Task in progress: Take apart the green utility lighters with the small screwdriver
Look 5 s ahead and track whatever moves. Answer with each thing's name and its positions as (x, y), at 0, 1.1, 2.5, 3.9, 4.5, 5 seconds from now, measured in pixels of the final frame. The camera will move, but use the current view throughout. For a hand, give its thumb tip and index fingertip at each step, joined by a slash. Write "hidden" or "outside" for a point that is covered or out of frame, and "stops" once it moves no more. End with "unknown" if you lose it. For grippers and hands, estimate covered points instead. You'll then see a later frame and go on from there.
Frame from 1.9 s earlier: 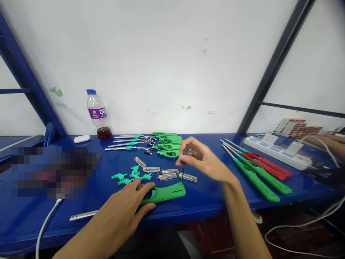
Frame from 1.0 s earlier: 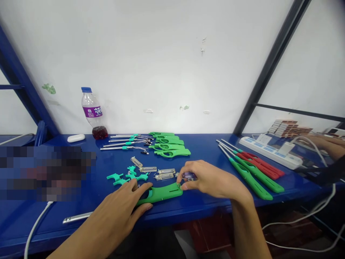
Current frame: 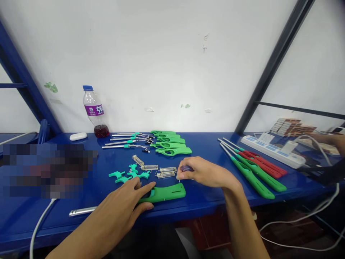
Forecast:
small screwdriver: (187, 170) (193, 161) (202, 173) (163, 189) (161, 189) (199, 161)
green utility lighter: (160, 194) (155, 195) (162, 181) (153, 192) (151, 192) (164, 190)
metal nozzle tube with teal collar: (84, 211) (113, 207) (67, 200) hidden hidden (138, 194)
left hand: (147, 198)/(155, 183) (124, 166)/(124, 166) (132, 186)/(146, 184) (142, 193)/(143, 197) (144, 195)/(143, 199) (141, 193)/(139, 199)
right hand: (177, 176)/(180, 179) (171, 158)/(171, 164) (179, 184)/(179, 179) (146, 204)/(154, 191) (153, 199)/(157, 194) (182, 159)/(182, 157)

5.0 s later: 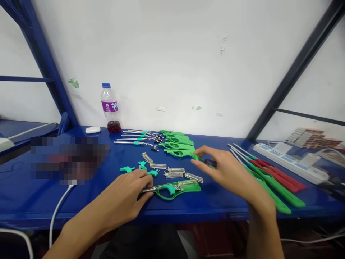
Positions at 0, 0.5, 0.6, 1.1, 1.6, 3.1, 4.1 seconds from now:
small screwdriver: (210, 163) (208, 163) (205, 171) (198, 176) (195, 174) (189, 176) (193, 175)
green lighter cover half: (196, 158) (208, 162) (211, 163) (221, 167) stops
teal plastic trigger: (170, 189) (170, 189) (170, 189) (158, 176) hidden hidden hidden
metal nozzle tube with teal collar: (147, 190) (112, 199) (113, 199) (152, 190) (112, 194) (117, 194) (117, 195)
left hand: (150, 189)/(148, 194) (163, 184)/(165, 191) (162, 183)/(164, 191) (152, 173)/(152, 180) (162, 181)/(166, 181) (167, 183)/(169, 190) (167, 183)/(168, 191)
right hand: (193, 160)/(193, 158) (196, 169)/(195, 166) (193, 181)/(191, 178) (192, 188)/(190, 184) (187, 186)/(186, 184) (181, 179)/(180, 185) (181, 191)/(182, 187)

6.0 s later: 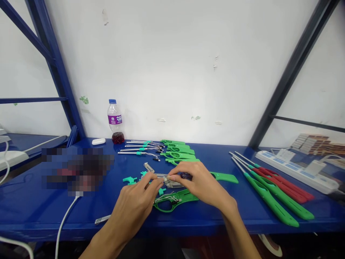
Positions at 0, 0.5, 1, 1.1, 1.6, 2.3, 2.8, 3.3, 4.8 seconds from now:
small screwdriver: (186, 176) (185, 167) (183, 171) (185, 171) (195, 190) (192, 189) (192, 190) (191, 190) (234, 175)
green utility lighter: (174, 200) (174, 200) (174, 200) (174, 200) (172, 201) (173, 201) (173, 203) (173, 202) (214, 178)
clear lighter fuel tank: (171, 178) (175, 169) (175, 176) stops
metal nozzle tube with teal collar: (105, 219) (105, 219) (105, 219) (105, 219) (140, 206) (111, 196) (112, 193) (107, 192) (142, 156)
left hand: (159, 184)/(163, 182) (140, 171)/(142, 175) (137, 170)/(142, 168) (138, 169)/(142, 168) (147, 205)/(155, 201) (144, 194)/(156, 199) (152, 190)/(161, 194) (150, 186)/(158, 187) (146, 157)/(146, 153)
right hand: (169, 178)/(168, 181) (175, 167)/(174, 169) (174, 169)/(176, 174) (175, 168)/(176, 174) (185, 209)/(181, 194) (184, 212)/(184, 195) (185, 215)/(185, 197) (184, 214)/(184, 195) (224, 187)/(223, 180)

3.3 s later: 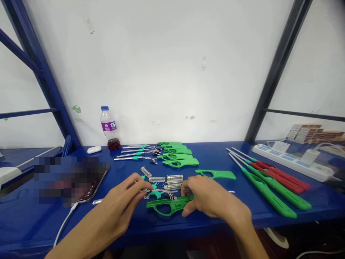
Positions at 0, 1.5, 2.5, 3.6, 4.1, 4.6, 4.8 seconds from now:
small screwdriver: (189, 191) (231, 172) (234, 167) (223, 171) (211, 162) (267, 174) (262, 175)
green utility lighter: (172, 205) (212, 176) (208, 180) (209, 180) (201, 172) stops
green lighter cover half: (217, 174) (217, 174) (216, 169) (211, 177) (202, 169) stops
metal nozzle tube with teal collar: (99, 201) (140, 160) (131, 161) stops
left hand: (145, 191)/(155, 191) (143, 161)/(143, 156) (139, 189)/(141, 189) (140, 191)/(142, 192) (140, 193)/(141, 192) (140, 191)/(142, 190) (141, 191)/(142, 185)
right hand: (183, 216)/(183, 197) (222, 185)/(221, 177) (222, 171)/(220, 168) (213, 181)/(212, 175) (204, 174)/(202, 163) (252, 179)/(255, 175) (249, 181)/(251, 174)

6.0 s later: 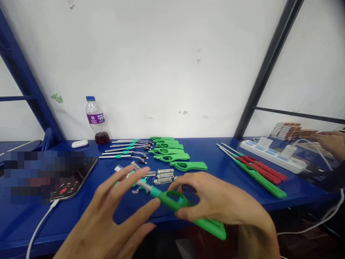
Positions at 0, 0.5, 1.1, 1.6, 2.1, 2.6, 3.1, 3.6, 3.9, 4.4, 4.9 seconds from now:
small screwdriver: (188, 189) (198, 185) (188, 180) (189, 174) (183, 174) (183, 173) (181, 172) (180, 171) (180, 172) (187, 172) (186, 170)
green utility lighter: (181, 205) (154, 192) (153, 194) (155, 191) (153, 193) (152, 195) (153, 198) stops
left hand: (142, 211)/(157, 200) (135, 196)/(138, 184) (138, 199)/(141, 185) (136, 198)/(142, 189) unknown
right hand: (176, 220)/(169, 193) (202, 139)/(210, 167) (198, 134)/(209, 156) (193, 137)/(203, 157) (183, 142)/(191, 159) (181, 142)/(192, 161) (177, 144)/(189, 160) (173, 146)/(185, 164) (172, 149)/(182, 168) (186, 161)/(189, 163) (189, 154)/(183, 164)

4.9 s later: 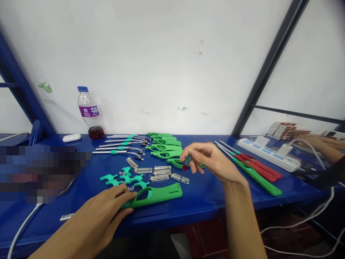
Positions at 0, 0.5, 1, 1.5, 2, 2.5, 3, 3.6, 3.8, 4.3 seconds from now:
right hand: (188, 151)/(182, 161) (183, 153)/(179, 162) (181, 159)/(181, 164) (176, 159)/(181, 156) (179, 151)/(177, 155) (180, 151)/(179, 155) (179, 156)/(176, 156) (176, 156)/(176, 154) (177, 161)/(181, 155) (180, 166)/(181, 158)

